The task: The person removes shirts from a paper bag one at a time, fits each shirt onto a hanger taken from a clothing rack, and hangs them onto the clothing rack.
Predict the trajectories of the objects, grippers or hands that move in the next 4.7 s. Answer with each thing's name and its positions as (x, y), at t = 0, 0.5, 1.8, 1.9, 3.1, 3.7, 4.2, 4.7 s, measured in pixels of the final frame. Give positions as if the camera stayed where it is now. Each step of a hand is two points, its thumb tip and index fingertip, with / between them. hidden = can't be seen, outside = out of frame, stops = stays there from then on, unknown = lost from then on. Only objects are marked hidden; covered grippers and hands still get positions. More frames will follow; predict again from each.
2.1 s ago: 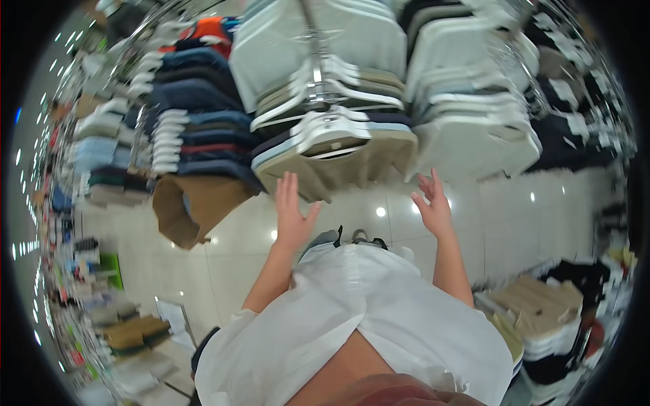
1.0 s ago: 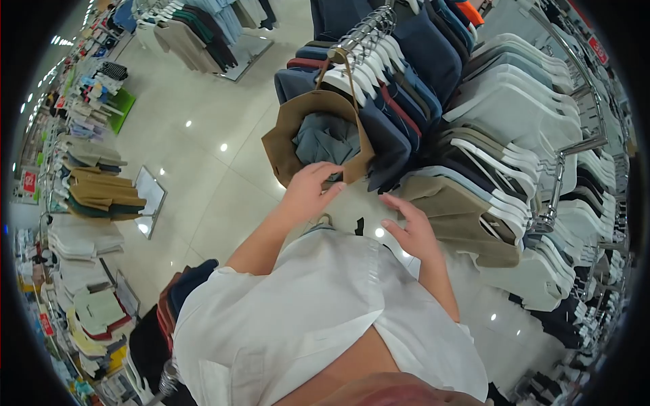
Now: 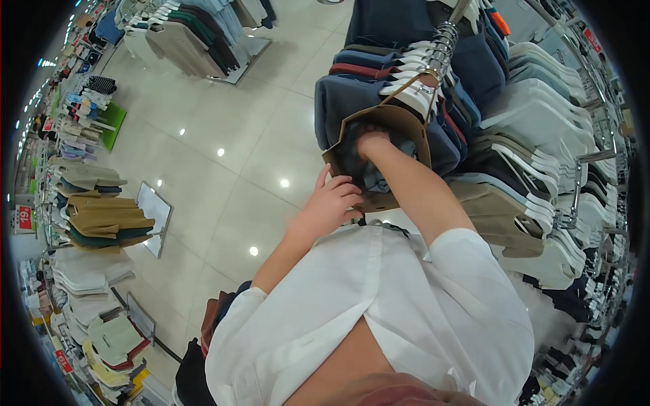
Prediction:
blue-grey T-shirt: (374, 157) (374, 164) (444, 223) (456, 236) (510, 260) (513, 259) (500, 273) (513, 279)
left hand: (357, 211)/(358, 202) (352, 199)/(354, 195) (419, 232)/(416, 205) (432, 243)/(432, 222) (505, 249)/(523, 248) (501, 235)/(518, 225) (498, 252)/(491, 247) (514, 285)/(524, 264)
right hand: (359, 162)/(363, 131) (360, 154)/(360, 140) (469, 236)/(478, 214) (478, 247)/(485, 224) (526, 272)/(514, 258) (523, 274)/(518, 261) (521, 265)/(517, 252) (530, 269)/(523, 256)

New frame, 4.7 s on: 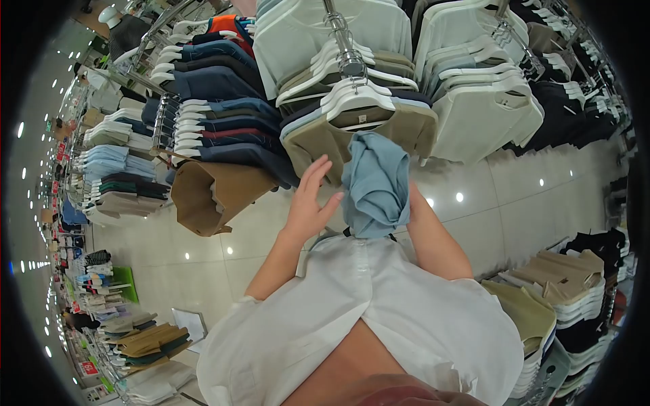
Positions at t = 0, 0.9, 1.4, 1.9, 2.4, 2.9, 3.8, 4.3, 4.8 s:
blue-grey T-shirt: (376, 185) (339, 201) (325, 193) (324, 186) (323, 182) (327, 169) (321, 177) (335, 174) (317, 173)
white hanger: (343, 73) (343, 73) (343, 73) (343, 73) (343, 73) (343, 73) (330, 75) (374, 69) (468, 98)
left hand: (344, 196)/(334, 166) (335, 157)/(333, 154) (307, 159)/(300, 156) (284, 161)/(276, 161) (286, 177)/(289, 173) (293, 165)/(292, 158) (281, 183)/(277, 168) (294, 161)/(291, 147) (288, 141)/(283, 135)
right hand: (380, 157)/(361, 153) (366, 172)/(356, 165) (356, 187)/(357, 179) (366, 151)/(363, 144) (343, 157)/(340, 149) (360, 159)/(359, 149) (383, 79)/(382, 72) (431, 88)/(431, 83) (495, 153)/(492, 149)

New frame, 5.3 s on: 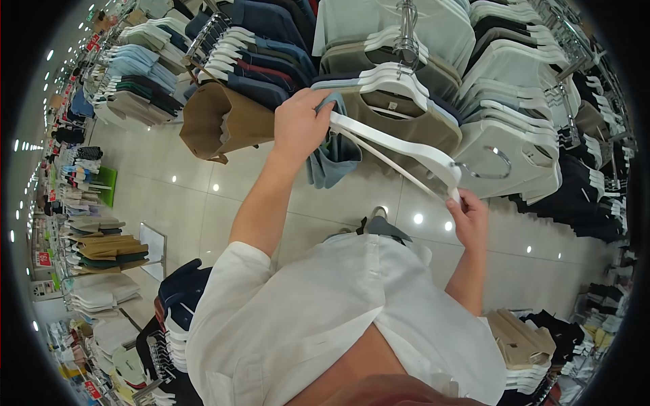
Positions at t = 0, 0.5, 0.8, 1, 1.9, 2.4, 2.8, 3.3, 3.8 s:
blue-grey T-shirt: (333, 152) (357, 162) (367, 160) (365, 158) (357, 155) (363, 156) (363, 163) (379, 166) (390, 165)
white hanger: (421, 155) (389, 161) (413, 166) (413, 163) (383, 123) (378, 115) (383, 121) (395, 112) (400, 118)
left hand: (331, 103)/(331, 92) (386, 148)/(395, 127) (343, 140)/(364, 116) (352, 139)/(366, 122) (338, 128)/(334, 114) (335, 126)/(329, 115) (342, 132)/(337, 117) (321, 129)/(313, 114) (346, 135)/(344, 118)
right hand: (447, 203)/(450, 194) (402, 196)/(402, 188) (420, 198)/(412, 191) (425, 197)/(420, 189) (434, 180)/(439, 170) (439, 178)/(445, 149) (437, 175)/(441, 155) (443, 162)/(449, 146) (443, 161)/(451, 147)

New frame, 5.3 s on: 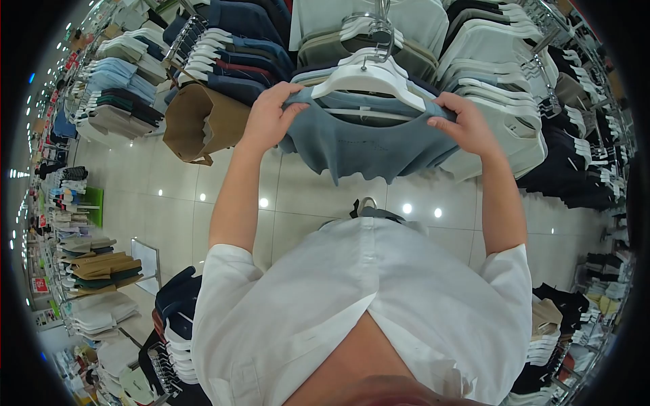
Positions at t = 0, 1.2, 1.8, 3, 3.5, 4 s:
blue-grey T-shirt: (366, 140) (353, 75) (316, 151) (354, 132) (410, 147) (481, 93)
white hanger: (364, 80) hidden (334, 96) (415, 128) (482, 134) (546, 96)
left hand: (304, 106)/(302, 90) (358, 174)/(350, 157) (315, 140)/(330, 137) (411, 120)/(431, 123) (439, 171)/(443, 171) (381, 62)/(365, 41)
right hand: (430, 124)/(435, 112) outside/(456, 6) (407, 152)/(406, 143) (441, 171)/(433, 157) (489, 181)/(485, 169) (540, 152)/(540, 144)

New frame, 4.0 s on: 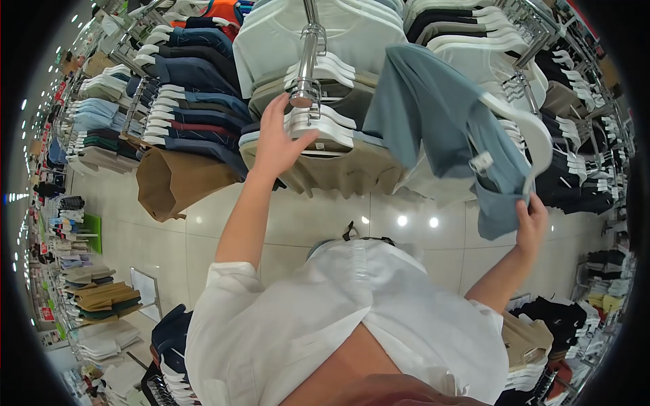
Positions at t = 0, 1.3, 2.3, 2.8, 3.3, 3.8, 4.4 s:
blue-grey T-shirt: (452, 127) (384, 142) (372, 132) (382, 131) (274, 124) stops
white hanger: (530, 132) (343, 103) (330, 111) (331, 115) (324, 111) stops
left hand: (313, 125)/(292, 102) (319, 130)/(308, 106) (324, 93)/(306, 68) (318, 90)/(305, 82) (322, 95)/(306, 82) (286, 146)/(274, 108) (183, 267)/(165, 225)
right hand: (518, 202)/(520, 189) (387, 135)/(391, 127) (364, 129)/(362, 119) (386, 144)/(391, 119) (403, 176)/(405, 157) (350, 167)/(347, 155) (180, 261)/(164, 221)

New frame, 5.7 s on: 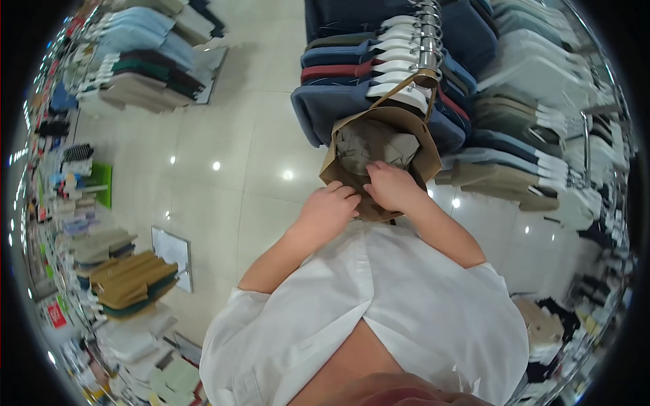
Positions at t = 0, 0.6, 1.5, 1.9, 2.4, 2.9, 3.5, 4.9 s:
off-white T-shirt: (376, 148) (384, 150) (415, 181) (482, 243) (505, 271) (529, 290) (563, 273) (584, 251)
left hand: (354, 217)/(356, 203) (348, 212)/(350, 206) (355, 189)/(340, 130) (438, 259)/(449, 230) (482, 272)/(483, 249) (532, 261)/(536, 272) (557, 244)/(557, 257) (579, 241)/(582, 233)
right hand: (368, 189)/(372, 171) (364, 138)/(368, 129) (424, 207)/(446, 176) (481, 265)/(505, 234) (501, 285)/(516, 265) (517, 295)/(534, 282) (563, 285)/(566, 278) (583, 255)/(588, 247)

